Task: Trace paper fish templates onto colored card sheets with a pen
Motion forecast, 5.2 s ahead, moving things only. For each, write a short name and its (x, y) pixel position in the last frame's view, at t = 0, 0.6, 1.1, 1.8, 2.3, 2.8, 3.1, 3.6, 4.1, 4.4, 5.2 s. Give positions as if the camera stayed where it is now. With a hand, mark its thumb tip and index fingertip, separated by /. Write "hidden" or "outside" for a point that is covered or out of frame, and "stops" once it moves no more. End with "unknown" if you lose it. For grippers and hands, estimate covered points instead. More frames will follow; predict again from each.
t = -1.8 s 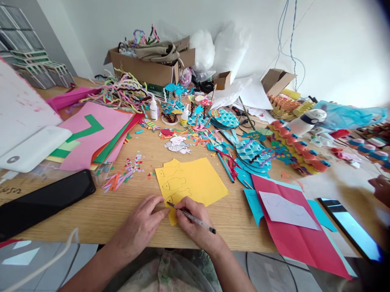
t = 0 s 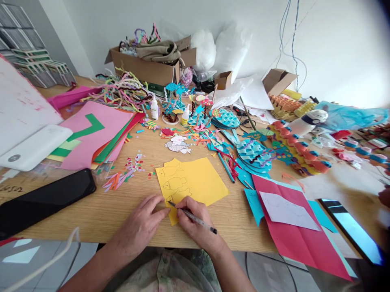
ballpoint pen: (193, 217) (191, 217) (191, 217) (191, 216) (192, 217) (211, 214) (230, 203) (221, 196) (221, 197) (222, 198) (366, 283)
yellow card sheet: (191, 185) (191, 185) (191, 185) (191, 185) (191, 185) (191, 185) (191, 185) (191, 185) (192, 188) (194, 190) (289, 208)
left hand: (156, 213)/(170, 211) (157, 213)/(170, 211) (157, 213)/(171, 211) (157, 213)/(170, 211) (156, 214)/(170, 211) (156, 213)/(170, 209) (148, 202)/(149, 187) (156, 194)/(155, 179) (167, 182)/(163, 169) (177, 180)/(173, 167) (238, 197)/(226, 167)
right hand: (180, 211)/(176, 212) (179, 211)/(175, 212) (179, 211)/(175, 212) (180, 211)/(176, 212) (180, 211)/(176, 212) (198, 200)/(193, 199) (219, 193)/(218, 186) (216, 193)/(217, 182) (216, 193)/(217, 183) (217, 192)/(217, 182) (323, 242)/(335, 232)

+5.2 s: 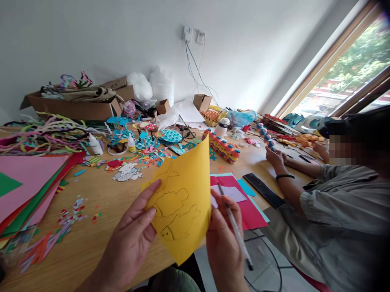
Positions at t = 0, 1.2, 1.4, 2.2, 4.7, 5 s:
ballpoint pen: (234, 225) (254, 219) (210, 217) (156, 222) (157, 216) (157, 219)
yellow card sheet: (181, 199) (214, 200) stops
green card scrap: (7, 186) (7, 186) (7, 186) (7, 186) outside (8, 159)
left hand: (155, 205)/(154, 183) (149, 189)/(152, 185) (123, 188)/(127, 184) outside outside (3, 172)/outside
right hand: (216, 210)/(221, 201) (237, 208)/(238, 204) (198, 207)/(197, 204) (148, 212)/(144, 215) stops

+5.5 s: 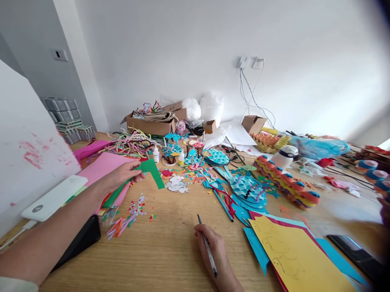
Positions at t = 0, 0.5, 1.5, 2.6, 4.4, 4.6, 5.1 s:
ballpoint pen: (207, 246) (216, 227) (220, 181) (199, 219) hidden (301, 268) (265, 255)
green card scrap: (151, 169) (179, 198) (208, 179) stops
pink card sheet: (105, 172) (105, 172) (105, 172) (100, 174) (245, 239) (228, 242) (212, 244)
left hand: (146, 171)/(145, 173) (170, 201)/(178, 203) (93, 165)/(99, 160) (117, 182)/(116, 178) (208, 269)/(224, 263) (200, 269)/(218, 270) (181, 269)/(199, 274)
right hand: (199, 228)/(194, 232) (202, 219)/(200, 207) (216, 181)/(214, 176) (195, 210)/(190, 206) unknown

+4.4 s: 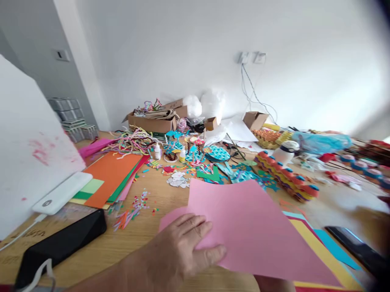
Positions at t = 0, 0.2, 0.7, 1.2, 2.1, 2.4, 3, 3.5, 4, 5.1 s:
ballpoint pen: hidden (298, 255) (265, 245) (249, 233) (250, 225) (224, 238) (195, 255) (201, 262) (202, 259) (203, 258)
pink card sheet: (244, 227) (230, 232) (217, 236) (213, 230) (214, 225) (212, 224) (214, 221) stops
left hand: (208, 253)/(224, 248) (202, 255)/(218, 256) (184, 257)/(201, 262) (172, 251)/(189, 254) (165, 249)/(179, 255) (168, 249)/(179, 254) (166, 241)/(178, 248) (171, 178)/(172, 175) (175, 178)/(174, 174) (192, 189)/(192, 185)

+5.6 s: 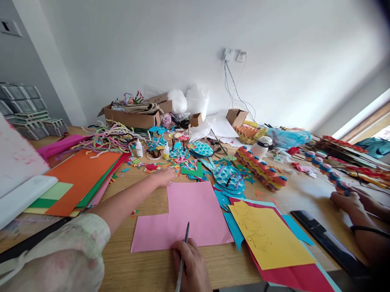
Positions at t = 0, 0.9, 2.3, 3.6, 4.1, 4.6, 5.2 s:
ballpoint pen: (183, 257) (182, 261) (167, 227) (171, 226) (164, 220) (156, 224) (153, 226)
left hand: (175, 184)/(177, 179) (176, 179)/(177, 176) (133, 250)/(143, 247) (143, 237)/(137, 239) (125, 238)/(131, 238) (124, 261)/(141, 248) (132, 247)/(140, 249)
right hand: (178, 250)/(171, 253) (178, 249)/(171, 254) (154, 229)/(158, 223) (154, 221)/(159, 220) (154, 222)/(156, 220) (152, 226)/(150, 224) (153, 227)/(147, 225)

